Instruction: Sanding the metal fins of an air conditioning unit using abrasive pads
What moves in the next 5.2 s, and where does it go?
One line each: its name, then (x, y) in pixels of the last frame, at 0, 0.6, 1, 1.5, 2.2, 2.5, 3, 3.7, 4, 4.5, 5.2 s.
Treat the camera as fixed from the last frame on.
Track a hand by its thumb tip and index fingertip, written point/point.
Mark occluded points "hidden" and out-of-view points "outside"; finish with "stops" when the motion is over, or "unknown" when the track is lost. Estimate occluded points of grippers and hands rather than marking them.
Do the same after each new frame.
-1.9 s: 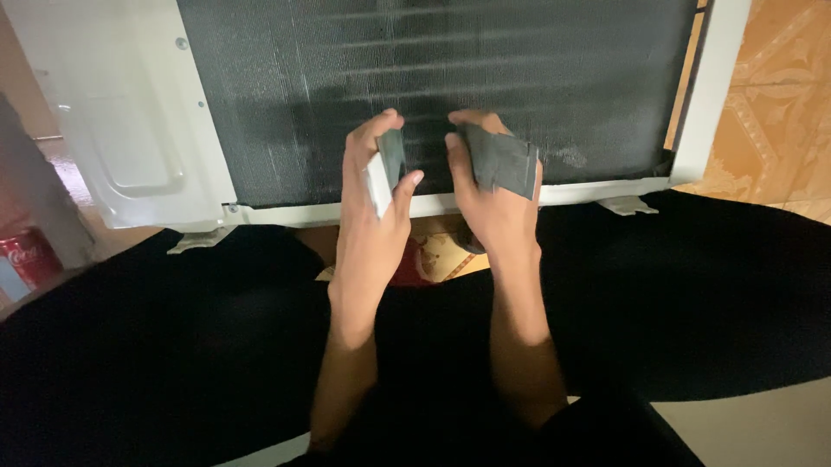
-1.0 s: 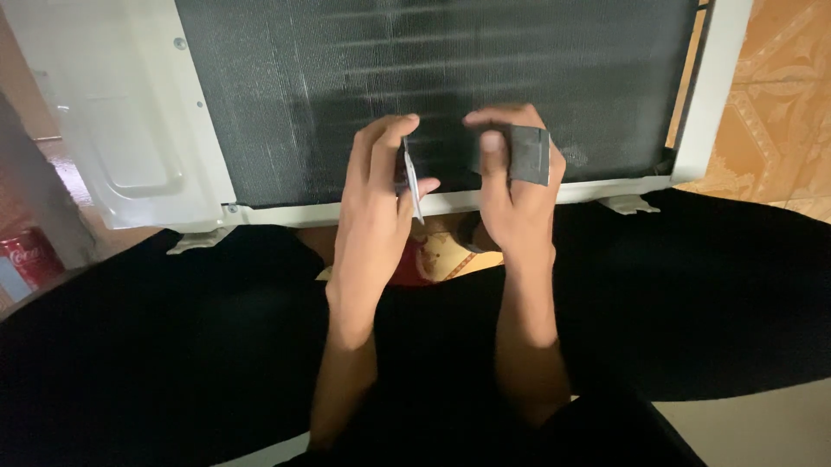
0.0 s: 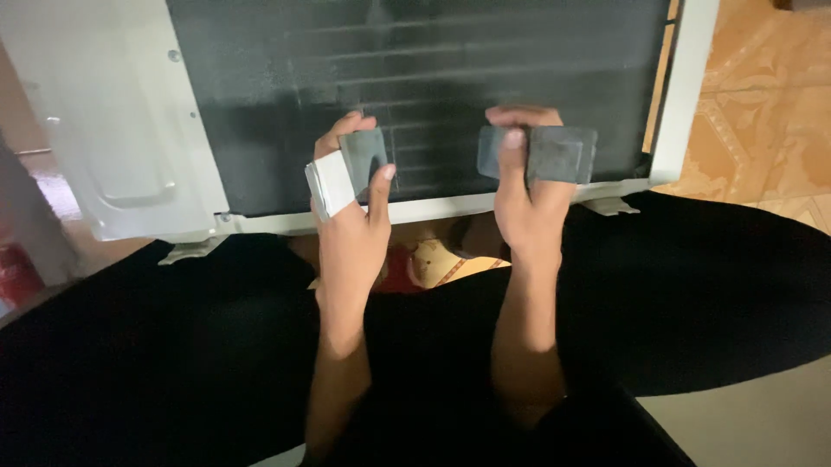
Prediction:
gray and white abrasive pad: (347, 173) (368, 173) (369, 170) (360, 174) (370, 170) (375, 175) (366, 173) (408, 183) stops
dark gray abrasive pad: (538, 153) (519, 170) (531, 161) (594, 157) (580, 160) (579, 159) (572, 160) (566, 164) (561, 165) (568, 162) (570, 161)
left hand: (392, 167)/(356, 118) (411, 172)/(384, 122) (404, 170)/(378, 122) (408, 171)/(383, 121) (405, 167)/(384, 123) (408, 171)/(384, 125) (408, 174)/(384, 120) (438, 184)/(415, 130) (430, 188)/(416, 131) stops
right hand: (510, 130)/(497, 122) (484, 158)/(477, 144) (492, 144)/(486, 122) (552, 142)/(551, 119) (542, 150)/(541, 128) (542, 149)/(541, 128) (537, 151)/(530, 127) (528, 152)/(521, 133) (523, 152)/(515, 130) (529, 149)/(521, 127) (527, 145)/(522, 122)

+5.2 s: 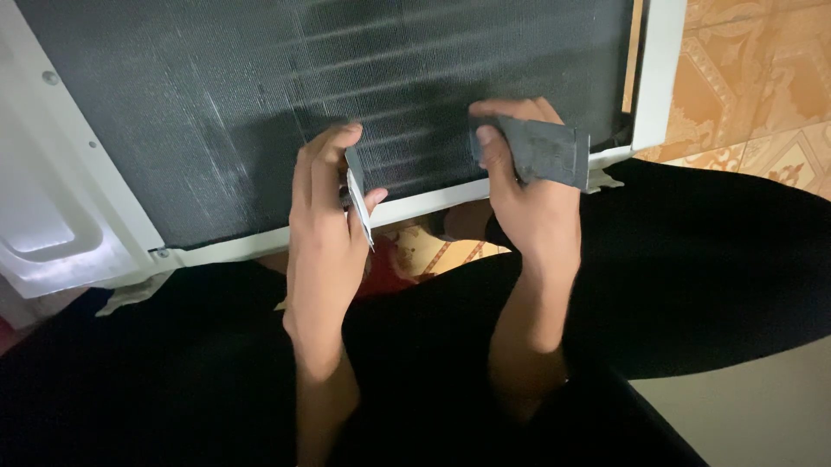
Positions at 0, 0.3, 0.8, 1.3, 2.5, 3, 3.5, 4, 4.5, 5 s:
gray and white abrasive pad: (358, 196) (358, 194) (355, 198) (356, 198) (376, 204) (349, 204) (392, 209) (370, 207) (331, 200) (367, 193)
dark gray abrasive pad: (531, 150) (526, 155) (553, 160) (530, 155) (511, 164) (491, 170) (487, 166) (478, 167) (484, 166) (440, 170)
left hand: (385, 195)/(354, 132) (388, 190)/(352, 132) (394, 193)/(357, 130) (394, 191)/(358, 131) (378, 199)/(362, 133) (381, 193)/(360, 143) (380, 207)/(377, 150) (389, 193)/(361, 141) (387, 191)/(327, 123) (365, 196)/(347, 130)
right hand: (483, 136)/(474, 112) (484, 143)/(470, 121) (503, 150)/(488, 126) (488, 143)/(472, 124) (467, 152)/(455, 131) (450, 149)/(446, 138) (448, 149)/(441, 134) (430, 156)/(422, 140) (426, 147)/(415, 134) (405, 151)/(393, 139)

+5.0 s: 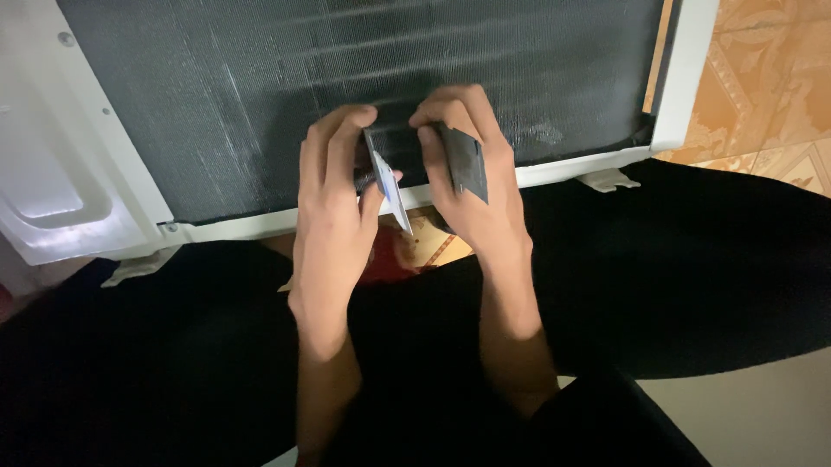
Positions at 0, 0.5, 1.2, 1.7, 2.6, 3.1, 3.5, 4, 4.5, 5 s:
gray and white abrasive pad: (386, 179) (364, 177) (372, 174) (342, 183) (333, 180) (324, 174) (339, 176) (330, 173) (321, 176) (313, 182)
dark gray abrasive pad: (462, 160) (462, 157) (451, 157) (446, 156) (448, 156) (438, 150) (440, 151) (432, 157) (418, 164) (423, 163)
left hand: (382, 183)/(370, 114) (408, 170)/(366, 102) (374, 185)/(345, 95) (386, 176)/(357, 115) (380, 179)/(342, 110) (379, 173)/(319, 101) (368, 182)/(346, 107) (362, 184)/(336, 112) (359, 185)/(326, 112) (350, 178)/(321, 117)
right hand: (427, 138)/(417, 125) (424, 136)/(413, 122) (407, 145)/(397, 115) (402, 148)/(394, 112) (397, 149)/(391, 113) (391, 159)/(394, 106) (398, 163)/(394, 113) (390, 161)/(382, 119) (374, 166)/(373, 119) (369, 170)/(370, 118)

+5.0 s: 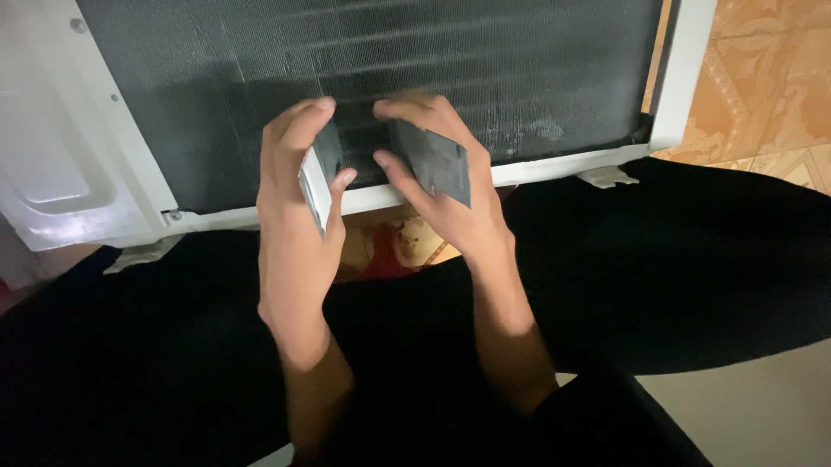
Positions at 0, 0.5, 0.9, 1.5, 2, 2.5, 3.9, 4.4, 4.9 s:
gray and white abrasive pad: (319, 175) (320, 173) (323, 173) (322, 173) (304, 169) (299, 168) (315, 165) (315, 164) (302, 175)
dark gray abrasive pad: (430, 158) (414, 156) (414, 156) (407, 153) (410, 154) (409, 155) (404, 157) (410, 154) (411, 162)
left hand: (356, 172)/(328, 109) (356, 174)/(334, 111) (359, 180)/(333, 112) (355, 177)/(331, 111) (348, 167)/(313, 107) (339, 165)/(309, 103) (348, 176)/(319, 98) (350, 176)/(319, 100) (347, 170)/(318, 107)
right hand: (375, 164)/(377, 111) (370, 171)/(374, 102) (371, 167)/(370, 104) (363, 171)/(369, 104) (359, 171)/(365, 107) (356, 171)/(365, 110) (360, 174)/(363, 111) (355, 172)/(364, 109) (355, 181)/(363, 116)

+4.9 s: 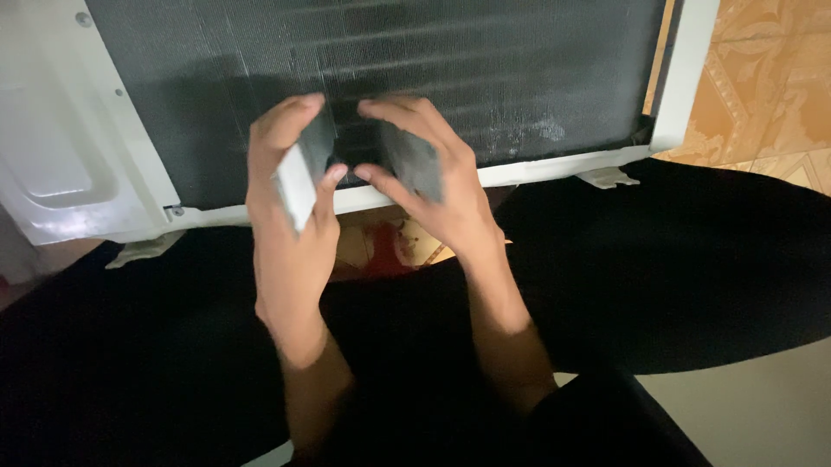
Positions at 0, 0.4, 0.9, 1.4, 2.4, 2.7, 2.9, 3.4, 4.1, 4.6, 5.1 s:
gray and white abrasive pad: (303, 171) (315, 162) (314, 165) (309, 174) (289, 174) (284, 175) (288, 175) (272, 179) (264, 176) (269, 187) (269, 181)
dark gray abrasive pad: (412, 160) (404, 151) (396, 154) (397, 161) (404, 162) (384, 156) (379, 155) (371, 154) (364, 146) (350, 165) (368, 152)
left hand: (347, 167)/(318, 104) (353, 176)/(323, 103) (348, 177)/(321, 108) (336, 183)/(306, 102) (322, 181)/(283, 110) (319, 180)/(281, 114) (318, 183)/(286, 118) (307, 176)/(272, 121) (307, 169)/(246, 105) (314, 206)/(257, 136) (310, 201)/(240, 119)
right hand: (356, 179)/(364, 112) (353, 172)/(363, 107) (352, 172)/(357, 110) (347, 174)/(347, 119) (343, 184)/(347, 118) (333, 189)/(341, 111) (333, 185)/(341, 110) (319, 187)/(327, 111) (325, 179)/(329, 105) (326, 196)/(318, 124) (331, 189)/(333, 113)

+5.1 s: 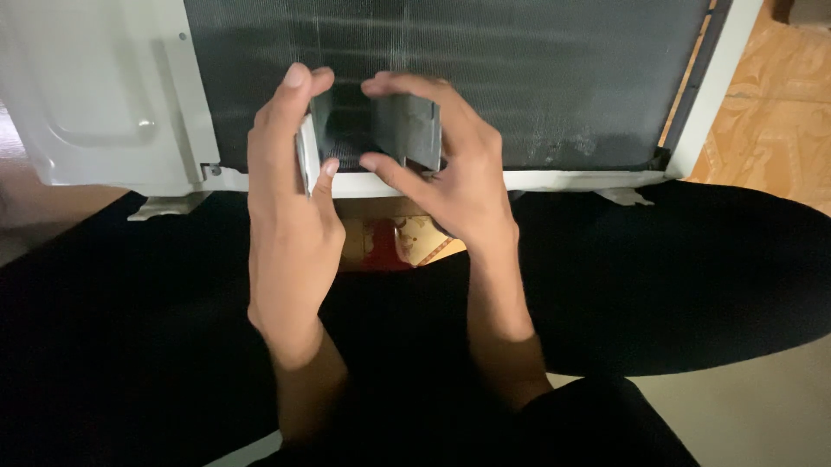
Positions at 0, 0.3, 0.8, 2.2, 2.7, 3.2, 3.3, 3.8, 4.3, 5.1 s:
gray and white abrasive pad: (313, 143) (316, 147) (318, 142) (290, 140) (295, 139) (290, 148) (308, 142) (373, 113) (388, 118) (393, 133)
dark gray abrasive pad: (406, 128) (398, 135) (382, 128) (373, 136) (365, 131) (430, 120) (505, 97) (602, 96) (589, 99) (597, 97)
left hand: (343, 172)/(303, 74) (347, 170)/(322, 86) (341, 161)/(317, 77) (325, 156)/(275, 66) (324, 165)/(295, 79) (332, 147)/(292, 102) (346, 149)/(301, 97) (413, 135)/(352, 54) (439, 137)/(375, 45) (431, 153)/(398, 46)
right hand: (363, 163)/(382, 85) (350, 170)/(372, 84) (335, 166)/(357, 75) (328, 170)/(339, 83) (321, 162)/(336, 77) (362, 164)/(393, 69) (437, 129)/(484, 44) (554, 87)/(575, 54) (536, 89)/(562, 61) (545, 83)/(570, 55)

